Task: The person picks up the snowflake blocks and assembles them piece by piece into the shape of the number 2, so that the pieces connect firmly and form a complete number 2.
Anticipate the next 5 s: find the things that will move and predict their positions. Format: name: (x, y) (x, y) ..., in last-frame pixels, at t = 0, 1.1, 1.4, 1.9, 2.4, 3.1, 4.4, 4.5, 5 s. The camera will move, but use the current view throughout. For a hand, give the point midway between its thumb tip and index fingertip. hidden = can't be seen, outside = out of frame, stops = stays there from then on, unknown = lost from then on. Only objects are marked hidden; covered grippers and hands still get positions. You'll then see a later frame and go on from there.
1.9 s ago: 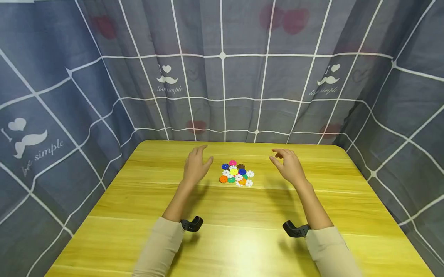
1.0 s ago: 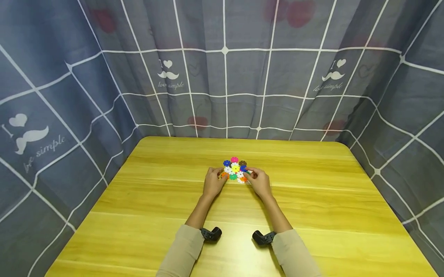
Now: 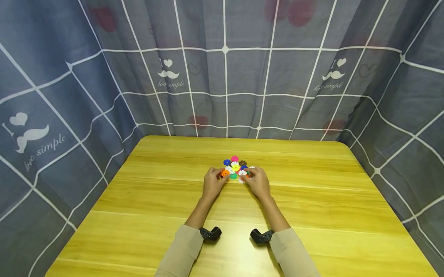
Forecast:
dark orange snowflake block: (225, 173) (233, 175) (233, 176) (233, 177) (232, 180) (234, 183) stops
white snowflake block: (242, 173) (244, 177) (243, 178) (242, 180) (239, 182) stops
left hand: (226, 173) (232, 176) (233, 177) stops
right hand: (241, 174) (244, 178) (242, 181) (241, 183) (239, 186) (242, 179) (248, 177) (247, 177) (245, 181)

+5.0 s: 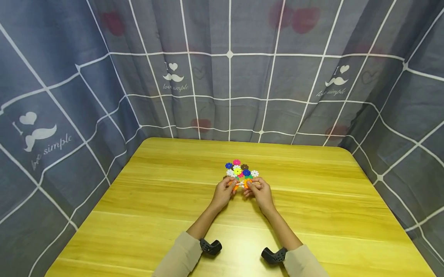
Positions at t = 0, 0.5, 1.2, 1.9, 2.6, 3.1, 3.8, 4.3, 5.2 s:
dark orange snowflake block: (235, 188) (235, 189) (234, 195) (231, 195) (228, 195) stops
white snowflake block: (239, 183) (239, 184) (237, 190) (233, 189) stops
light orange snowflake block: (247, 184) (245, 186) (242, 188) (238, 185) stops

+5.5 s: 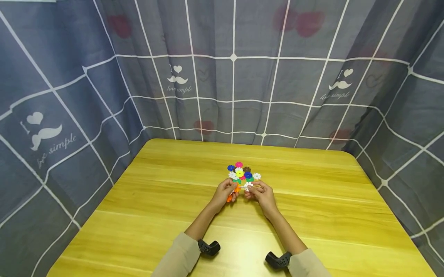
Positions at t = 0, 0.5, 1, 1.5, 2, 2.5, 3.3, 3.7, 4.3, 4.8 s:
dark orange snowflake block: (229, 199) (226, 196) (227, 196) (227, 197) (228, 198) (225, 207) (222, 210) (222, 210) (224, 206) (227, 208)
white snowflake block: (232, 193) (229, 189) (230, 190) (228, 190) (230, 191) (227, 200) (224, 202) (224, 202) (224, 198) (226, 201)
light orange snowflake block: (237, 189) (234, 185) (234, 186) (232, 184) (234, 187) (231, 194) (228, 197) (228, 197) (226, 192) (224, 195)
white snowflake block: (242, 187) (240, 183) (240, 183) (237, 181) (239, 183) (235, 189) (232, 191) (232, 191) (228, 186) (227, 188)
white snowflake block: (248, 187) (245, 182) (246, 182) (243, 180) (244, 182) (240, 186) (237, 189) (237, 188) (232, 182) (231, 184)
white snowflake block: (257, 176) (257, 176) (257, 176) (255, 182) (252, 185) (247, 186) (243, 188) (243, 188) (237, 180) (234, 181)
green snowflake block: (250, 180) (250, 180) (250, 180) (250, 180) (250, 180) (250, 180) (250, 180) (250, 180) (248, 181) (248, 190)
right hand: (248, 187) (257, 177) (255, 177) (254, 183) (252, 186) (248, 189) stops

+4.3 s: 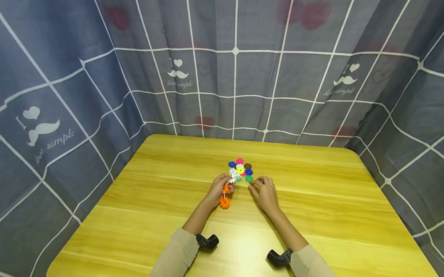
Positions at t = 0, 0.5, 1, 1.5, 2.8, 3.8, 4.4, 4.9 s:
dark orange snowflake block: (225, 203) (228, 205) (224, 206) (225, 207) (227, 207) (228, 213) (225, 216) (233, 212)
white snowflake block: (224, 195) (226, 199) (224, 199) (225, 200) (223, 201) (224, 206) (222, 209) (227, 207)
light orange snowflake block: (226, 189) (225, 192) (227, 192) (228, 193) (217, 196) (220, 201) (218, 202) (222, 204)
white snowflake block: (229, 183) (228, 185) hidden hidden (218, 189) (222, 194) stops
white snowflake block: (233, 179) (231, 182) (233, 183) (235, 184) (220, 183) (225, 188) (223, 189) (220, 189)
white snowflake block: (238, 177) (235, 178) (240, 181) (242, 183) (225, 178) (229, 183) (229, 184) (223, 183)
green snowflake block: (249, 178) (249, 188) (249, 182) (248, 184) (229, 174) (235, 181) (234, 182) (228, 178)
right hand: (248, 186) (246, 189) (250, 182) (249, 184) (236, 187) (242, 185) (240, 187) (237, 181)

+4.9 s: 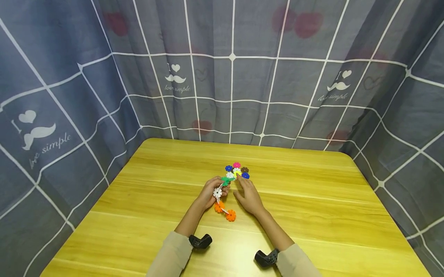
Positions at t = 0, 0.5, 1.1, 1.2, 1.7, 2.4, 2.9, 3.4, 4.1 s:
white snowflake block: (225, 211) (231, 210) (227, 212) (227, 212) (225, 213) (225, 216) (222, 217) (229, 216) (231, 217)
light orange snowflake block: (219, 207) (224, 209) (221, 209) (220, 209) (219, 209) (218, 212) (216, 213) (222, 215) (224, 216)
white snowflake block: (218, 200) (221, 203) (219, 202) (219, 202) (219, 202) (218, 205) (216, 206) (219, 209) (219, 212)
white snowflake block: (217, 192) (219, 196) (218, 195) (218, 195) (219, 196) (219, 198) (217, 199) (215, 202) (216, 205)
white snowflake block: (221, 186) (221, 189) (221, 189) (221, 189) (222, 189) (223, 192) (221, 193) (217, 195) (217, 198)
green snowflake block: (225, 182) (224, 182) (226, 184) (226, 184) (228, 185) (228, 189) (226, 190) (219, 188) (220, 192)
green snowflake block: (232, 179) (228, 180) (230, 181) (230, 182) (233, 183) (233, 186) (231, 188) (223, 184) (224, 187)
brown snowflake block: hidden hidden hidden hidden hidden (227, 180) (227, 180) (230, 184) (235, 189)

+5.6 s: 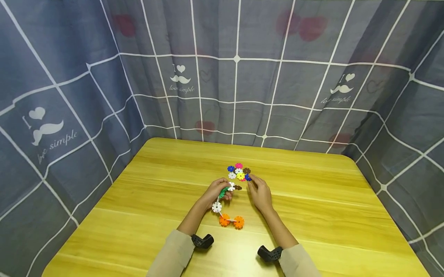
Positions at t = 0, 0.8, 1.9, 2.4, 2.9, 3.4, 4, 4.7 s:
dark orange snowflake block: (239, 222) (239, 221) (241, 221) (241, 220) (247, 218) stops
white snowflake block: (232, 221) (232, 220) (234, 219) (234, 219) (241, 220) stops
light orange snowflake block: (225, 220) (225, 221) (226, 220) (227, 219) (234, 223) (235, 226) stops
white snowflake block: (220, 214) (220, 215) (222, 214) (222, 215) (228, 219) (228, 223) stops
white snowflake block: (216, 207) (216, 209) (218, 208) (217, 208) (221, 215) (221, 220) stops
white snowflake block: (218, 200) (217, 202) (219, 201) (218, 202) (219, 208) (218, 213) stops
green snowflake block: (221, 195) (221, 196) (222, 196) (221, 196) (218, 201) (217, 206) stops
green snowflake block: (225, 189) (224, 192) (226, 191) (225, 192) (221, 195) (220, 199) stops
white snowflake block: (231, 186) (230, 188) (230, 188) (230, 189) (226, 191) (224, 196) stops
brown snowflake block: (238, 188) (236, 188) (236, 187) (236, 188) (231, 188) (230, 192) stops
blue snowflake block: (248, 178) (241, 187) (242, 190) (241, 190) (238, 186) (236, 189) stops
yellow snowflake block: (241, 176) (241, 176) (241, 176) (241, 176) (241, 176) (245, 185) (248, 185) (243, 188)
right hand: (246, 181) (245, 184) (241, 187) (241, 187) (239, 186) (242, 185) (247, 187) (243, 189)

